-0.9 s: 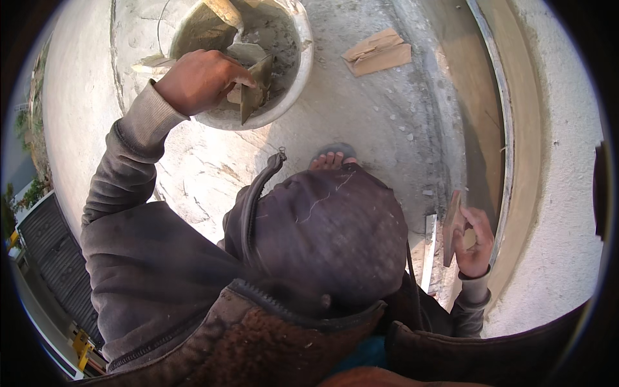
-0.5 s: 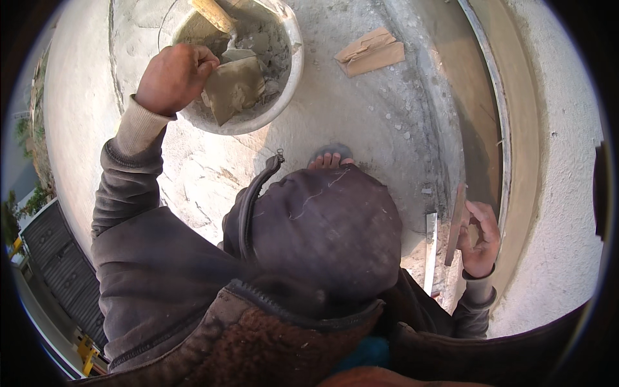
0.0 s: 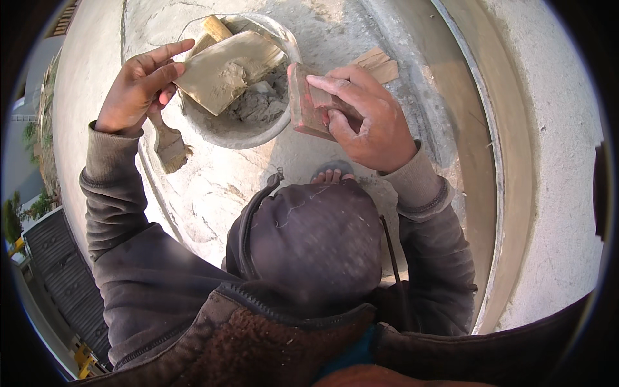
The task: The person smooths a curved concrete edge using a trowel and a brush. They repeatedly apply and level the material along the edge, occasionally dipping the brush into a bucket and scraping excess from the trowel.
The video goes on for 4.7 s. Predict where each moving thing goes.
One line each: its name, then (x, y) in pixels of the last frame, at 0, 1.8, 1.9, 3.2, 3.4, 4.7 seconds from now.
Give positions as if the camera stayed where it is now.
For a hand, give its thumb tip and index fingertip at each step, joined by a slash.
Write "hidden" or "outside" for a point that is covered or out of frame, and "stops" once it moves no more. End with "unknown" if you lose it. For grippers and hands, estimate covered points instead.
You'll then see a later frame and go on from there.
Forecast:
red rectangular plastering float: (313, 103) (458, 352) stops
left hand: (181, 62)/(191, 46) (487, 132)/(484, 128) (484, 132)/(480, 127) (468, 126)/(463, 126) (468, 133)/(462, 133) (471, 152)/(466, 151)
right hand: (338, 113)/(316, 83) (453, 347)/(457, 357) (454, 348)/(458, 358) (456, 357)/(460, 359) stops

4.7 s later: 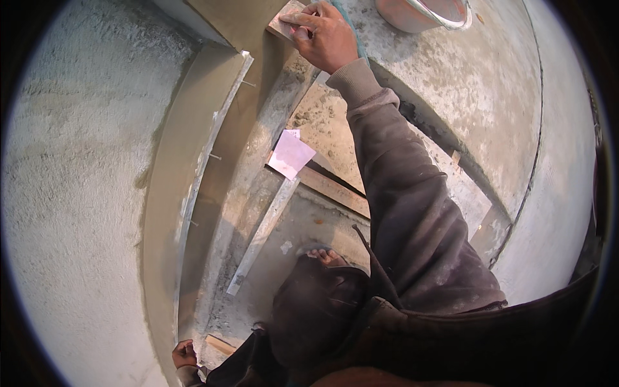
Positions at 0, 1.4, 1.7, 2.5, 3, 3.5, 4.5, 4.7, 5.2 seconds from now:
red rectangular plastering float: (287, 21) (268, 246) (268, 245) (261, 248) (261, 243) (277, 187) (289, 36) (286, 49) (294, 66)
left hand: (188, 342)/(191, 342) (270, 272)/(254, 256) (268, 268)/(254, 254) (264, 268)/(252, 257) (262, 264)/(251, 256) (270, 211)/(270, 202) (248, 264)/(240, 249) (247, 264)/(240, 249) (245, 268)/(234, 246)
right hand: (301, 22)/(291, 15) (283, 5)/outside (282, 4)/outside (282, 2)/outside (280, 3)/outside (299, 182)/(297, 133) (298, 29)/(290, 7) (292, 37)/(280, 18) (301, 49)/(286, 32)

